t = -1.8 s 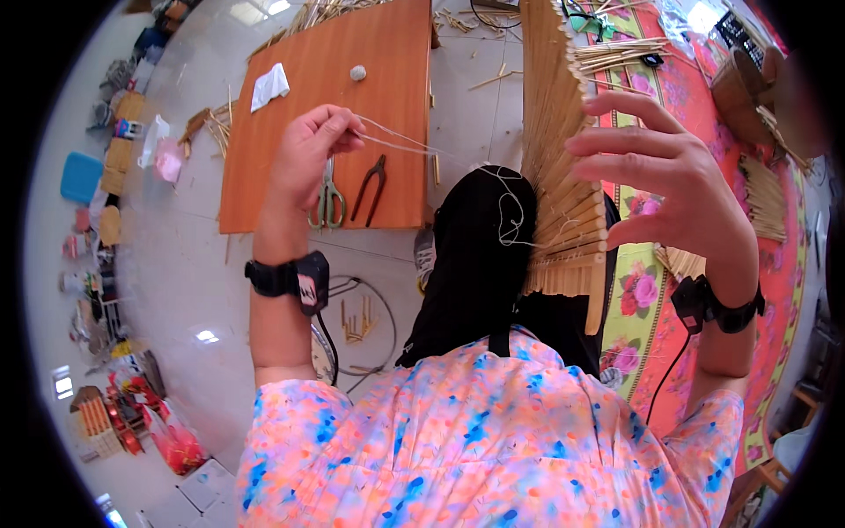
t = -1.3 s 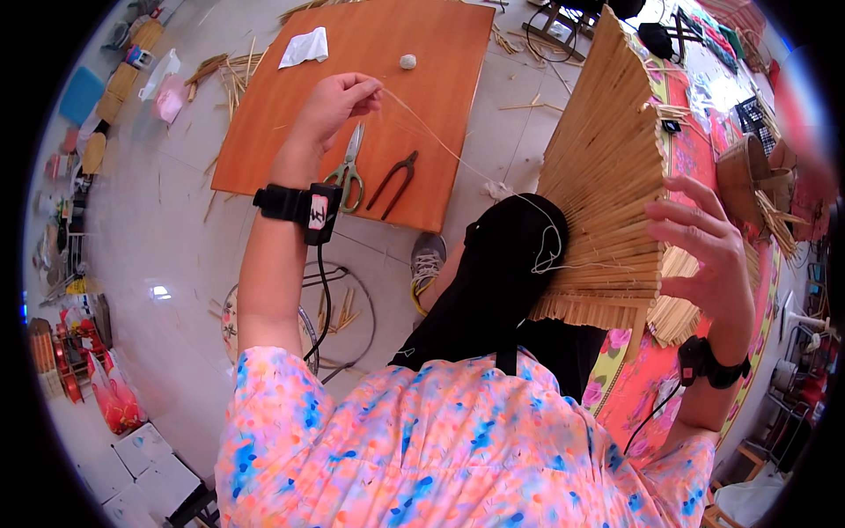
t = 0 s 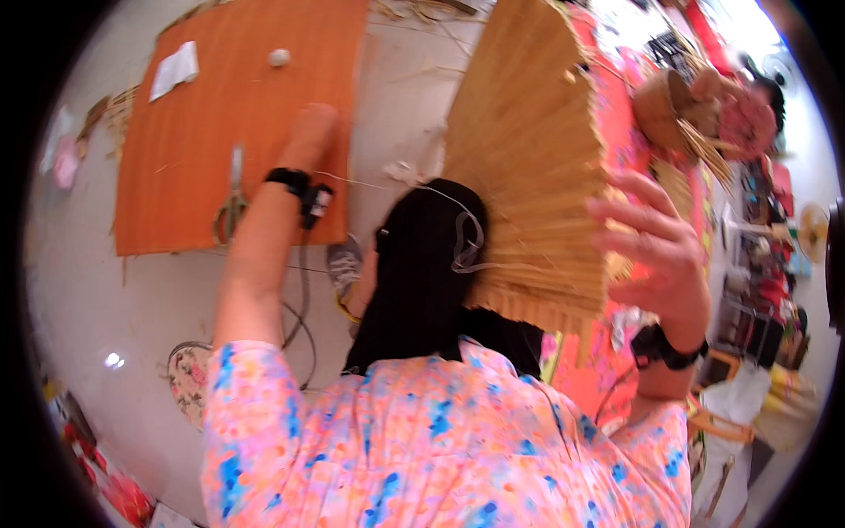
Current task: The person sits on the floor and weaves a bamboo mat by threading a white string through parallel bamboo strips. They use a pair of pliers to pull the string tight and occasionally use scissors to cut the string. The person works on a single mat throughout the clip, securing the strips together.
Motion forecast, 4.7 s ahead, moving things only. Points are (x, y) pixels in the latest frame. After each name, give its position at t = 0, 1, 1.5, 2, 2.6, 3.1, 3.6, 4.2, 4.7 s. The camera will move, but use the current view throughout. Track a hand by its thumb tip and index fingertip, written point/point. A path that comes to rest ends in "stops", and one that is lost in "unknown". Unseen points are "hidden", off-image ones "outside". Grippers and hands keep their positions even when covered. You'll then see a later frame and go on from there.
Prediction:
white string with needle: (436, 191) (456, 196) (434, 190) (522, 269) (539, 271) (547, 262) stops
left hand: (320, 122)/(320, 122) (356, 151)/(343, 138) (323, 119)/(320, 123) (491, 244)/(501, 232) (512, 264)/(518, 257) (505, 265)/(518, 251) (503, 270)/(521, 260) stops
right hand: (606, 276)/(599, 236) (612, 264)/(612, 243) (630, 249)/(623, 236) (591, 331)/(607, 247) (565, 305)/(587, 258) stops

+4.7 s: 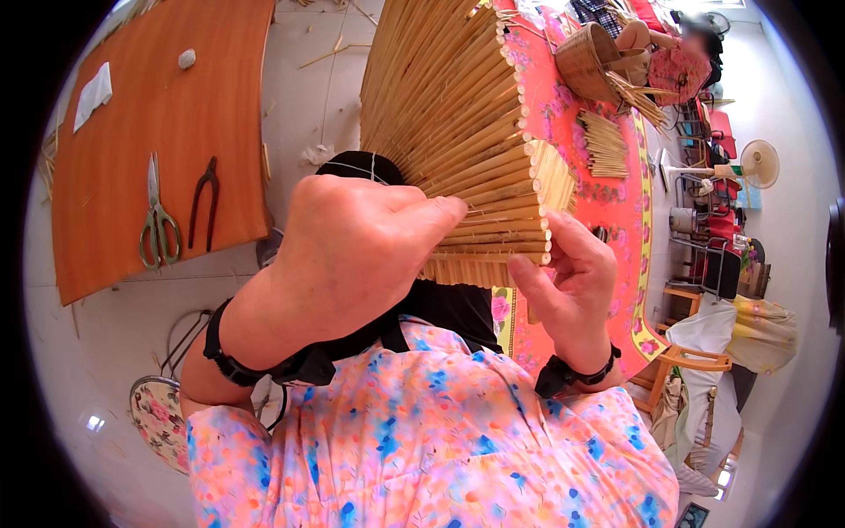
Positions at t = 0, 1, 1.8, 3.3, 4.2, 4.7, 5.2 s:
bamboo stick mat: (452, 132) (423, 113) (402, 107) (415, 106) (407, 105) (406, 103) (428, 107)
white string with needle: (475, 213) hidden hidden hidden hidden hidden (367, 203)
left hand: (425, 223)/(445, 209) (390, 215)/(409, 202) (349, 227)/(369, 217) (395, 222)/(414, 208) (407, 216)/(420, 208) (411, 220)/(426, 210) (412, 223)/(431, 211)
right hand: (507, 259)/(523, 209) (495, 266)/(488, 171) (489, 282)/(484, 168) (506, 291)/(491, 173) (497, 244)/(489, 167) (495, 209)/(482, 168) (516, 292)/(517, 214)

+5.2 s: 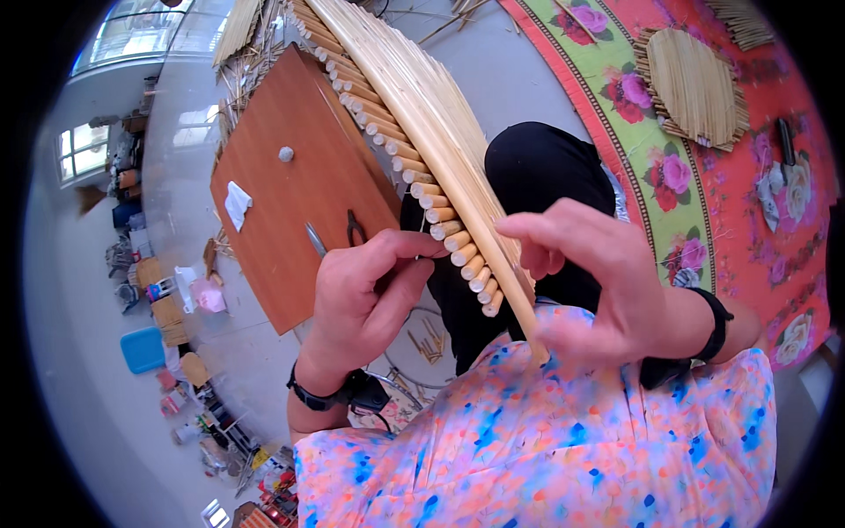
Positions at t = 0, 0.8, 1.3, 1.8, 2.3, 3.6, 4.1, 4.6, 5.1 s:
bamboo stick mat: (412, 132) (425, 114) (422, 108) (420, 114) (429, 106) (419, 128) (402, 176) (453, 131) (587, 38)
white string with needle: (422, 235) (466, 215) (448, 194) (469, 233) (467, 231) (415, 204) stops
left hand: (421, 266)/(432, 250) (447, 247)/(457, 241) (459, 242)/(472, 232) (442, 246)/(445, 238) (459, 235)/(461, 234) (348, 59)/(302, 58) (292, 148)/(269, 113) (308, 216)/(295, 163) (535, 148)/(553, 153)
right hand: (524, 327)/(509, 228) (521, 290)/(521, 219) (517, 288)/(516, 220) (508, 288)/(506, 220) (517, 281)/(513, 218) (530, 260)/(513, 332) (462, 274)/(439, 301) (517, 367)/(532, 255) (664, 224)/(668, 145)

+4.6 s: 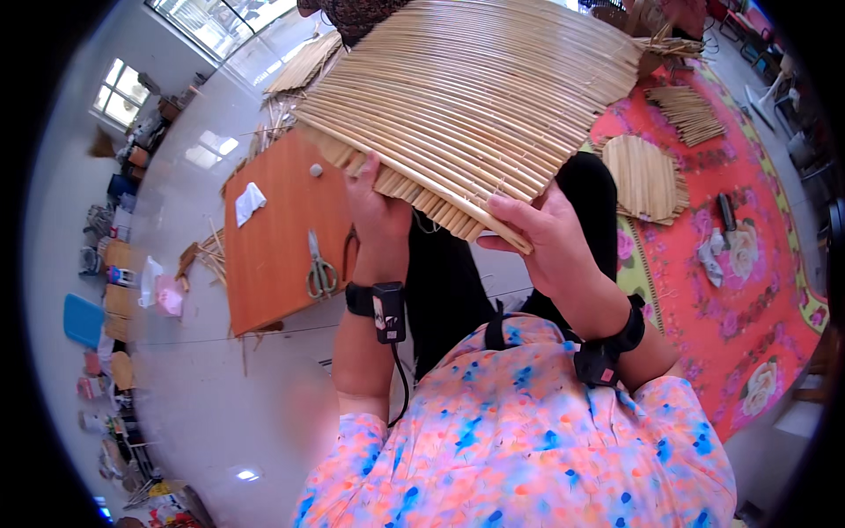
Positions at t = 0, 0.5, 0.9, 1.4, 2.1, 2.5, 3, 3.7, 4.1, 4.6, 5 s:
bamboo stick mat: (475, 106) (541, 100) (511, 133) (467, 130) (444, 129) (452, 122) (463, 141) (446, 118) (452, 123) (455, 136) (456, 125)
white string with needle: (425, 224) (425, 224) (541, 231) (530, 196) (458, 201) (458, 201) (458, 201) (519, 286) (461, 122) (497, 206) (497, 206)
dark metal pliers: (350, 248) (350, 248) (350, 248) (350, 248) (358, 244) (367, 239) (436, 182) (483, 147) (437, 156) (351, 237) (347, 226)
left hand: (371, 150)/(369, 129) (508, 179)/(520, 194) (511, 209)/(530, 226) (626, 323)/(629, 310) (366, 255)/(352, 250) (363, 248)/(366, 253) (437, 211)/(445, 209) (503, 178)/(494, 178) (450, 191)/(439, 204) (359, 250)/(352, 251) (364, 229)/(351, 221)
right hand: (497, 192)/(503, 163) (574, 161)/(576, 135) (544, 106)/(545, 113) (484, 105)/(495, 115) (485, 127)/(491, 113) (478, 137)/(496, 128) (495, 94)/(516, 98) (476, 89)/(496, 92) (484, 86)/(505, 92) (486, 90)/(504, 93) (508, 136)/(503, 114)

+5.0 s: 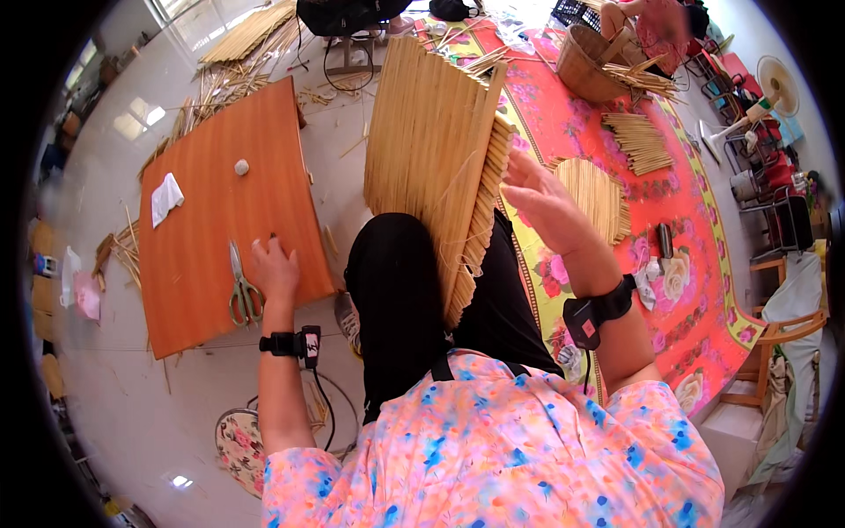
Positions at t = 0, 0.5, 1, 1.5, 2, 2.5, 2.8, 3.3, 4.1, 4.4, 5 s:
bamboo stick mat: (433, 152) (457, 143) (461, 150) (461, 150) (461, 150) (449, 139) (450, 135) (446, 131) (446, 126) (438, 127) (423, 132)
white string with needle: (459, 244) (466, 239) (507, 159) (376, 166) (242, 212) (382, 214) (359, 177) (252, 227) (352, 204) (330, 222) (314, 220)
dark metal pliers: (273, 243) (279, 266) stops
left hand: (292, 247)/(278, 237) (458, 169)/(450, 162) (423, 154)/(424, 157) (281, 186)/(282, 190) (97, 289)/(96, 289) (398, 180)/(396, 164) (353, 165)/(349, 171) (202, 245)/(199, 241) (407, 181)/(401, 189) (351, 151)/(349, 186) (364, 151)/(355, 191)
right hand: (502, 183)/(488, 145) (494, 208)/(486, 206) (598, 172)/(591, 184) (534, 138)/(528, 154) (515, 128)/(515, 120) (471, 207)/(479, 194) (469, 211)/(478, 197) (461, 209)/(466, 201) (449, 212)/(470, 166) (440, 199)/(463, 162) (428, 200)/(455, 159)

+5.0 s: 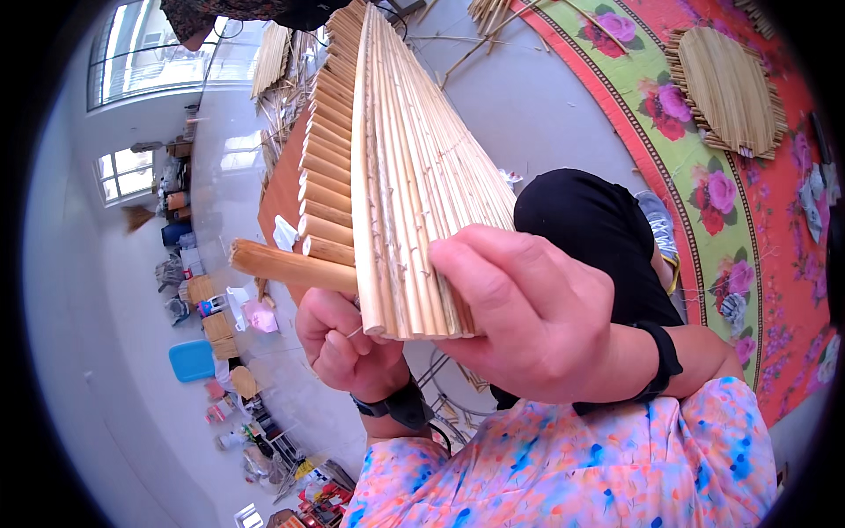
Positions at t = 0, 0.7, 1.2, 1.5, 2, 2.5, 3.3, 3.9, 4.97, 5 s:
bamboo stick mat: (409, 185) (402, 171) (407, 234) (407, 234) (407, 234) (407, 234) (407, 234) (407, 234) (499, 140) (496, 144)
white string with needle: (354, 331) (417, 292) (362, 346) (339, 462) (374, 412) (404, 378) (384, 390) (420, 305) (401, 346) (398, 351)
left hand: (314, 334)/(351, 338) (348, 281)/(381, 288) (256, 361)/(295, 356) (256, 450)/(304, 450) (355, 434)/(346, 418) (352, 392)/(342, 382) (359, 371)/(352, 370) (479, 306)/(474, 303) (374, 347)/(368, 347) (375, 351)/(369, 351)
right hand: (456, 291)/(453, 245) (458, 265)/(456, 230) (488, 371)/(450, 366) (375, 424)/(348, 391) (382, 384)/(371, 385) (397, 365)/(384, 367) (395, 392)/(383, 388) (376, 350)/(374, 344) (534, 237)/(561, 206) (536, 243)/(564, 214)

